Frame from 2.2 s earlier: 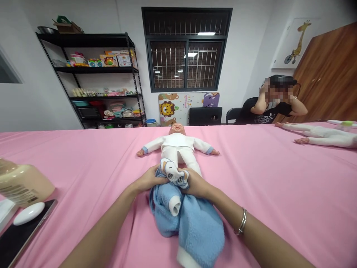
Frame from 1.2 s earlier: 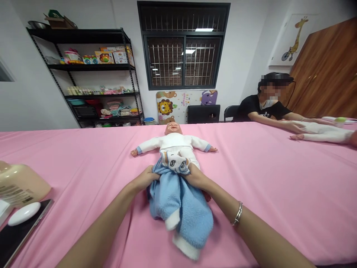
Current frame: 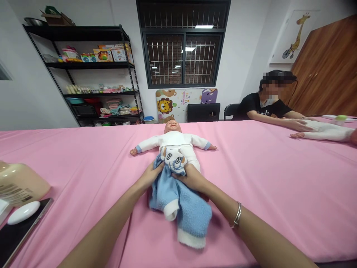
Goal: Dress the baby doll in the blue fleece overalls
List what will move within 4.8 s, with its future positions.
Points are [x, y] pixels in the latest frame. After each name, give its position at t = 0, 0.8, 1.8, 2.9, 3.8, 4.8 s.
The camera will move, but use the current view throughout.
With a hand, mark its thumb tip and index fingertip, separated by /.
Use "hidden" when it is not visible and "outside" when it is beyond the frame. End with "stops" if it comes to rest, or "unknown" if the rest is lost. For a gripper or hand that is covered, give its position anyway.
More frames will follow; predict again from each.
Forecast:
blue fleece overalls: [178, 192] [177, 187] [179, 176] [177, 180] [179, 182] [180, 180]
left hand: [166, 161]/[168, 155] [164, 161]/[165, 161] [167, 175]/[170, 158] [164, 170]/[167, 170] [161, 177]/[166, 178] [169, 164]/[167, 166]
right hand: [173, 175]/[169, 168] [171, 184]/[167, 164] [180, 166]/[178, 162] [179, 168]/[177, 164] [174, 167]/[173, 162] [181, 157]/[181, 160]

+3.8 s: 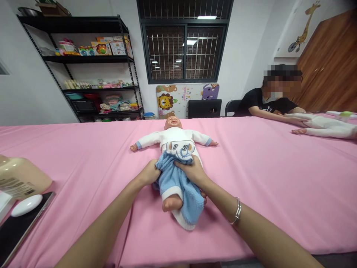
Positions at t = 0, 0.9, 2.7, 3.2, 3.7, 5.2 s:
blue fleece overalls: [180, 177] [180, 175] [184, 180] [185, 182] [188, 191] [175, 187]
left hand: [161, 172]/[166, 173] [169, 159]/[168, 161] [178, 176]/[177, 158] [169, 176]/[171, 182] [177, 186]/[181, 196] [169, 166]/[168, 165]
right hand: [174, 162]/[174, 157] [182, 152]/[182, 156] [186, 153]/[185, 148] unknown

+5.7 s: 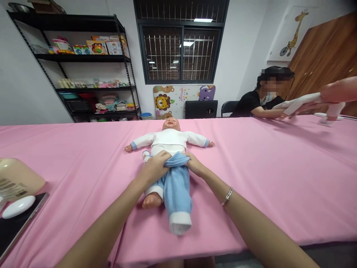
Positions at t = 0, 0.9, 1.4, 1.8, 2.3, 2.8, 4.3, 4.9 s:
blue fleece overalls: [173, 182] [172, 174] [173, 176] [173, 173] [175, 175] [174, 177] [176, 166] [173, 175]
left hand: [168, 165]/[172, 164] [167, 156]/[171, 147] [168, 156]/[173, 147] [167, 155]/[173, 151] [168, 163]/[176, 158] [169, 160]/[174, 159] [161, 155]/[161, 149] [165, 156]/[166, 154]
right hand: [179, 161]/[182, 164] [190, 164]/[184, 151] [184, 170]/[180, 162] [186, 162]/[184, 161] [185, 164]/[182, 162] [182, 166]/[175, 159] [187, 154]/[184, 145] [187, 153]/[183, 151]

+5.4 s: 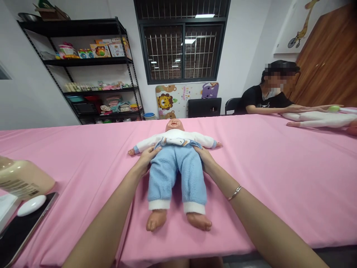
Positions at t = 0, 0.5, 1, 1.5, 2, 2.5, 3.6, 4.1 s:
blue fleece overalls: [177, 165] [177, 177] [178, 185] [182, 188] stops
baby doll in white top: [176, 144] [175, 152] [175, 157] stops
left hand: [162, 149]/[163, 149] [158, 151]/[157, 155] [162, 154]/[165, 153] [156, 156]/[155, 159] [162, 153]/[161, 148] [155, 149]/[155, 148] [159, 151]/[158, 142] [158, 150]/[156, 147]
right hand: [192, 146]/[188, 144] [194, 149]/[195, 151] [191, 149]/[188, 151] [192, 148]/[192, 150] [192, 149]/[190, 143] [189, 143]/[186, 147] [191, 152]/[186, 156] [191, 152]/[187, 154]

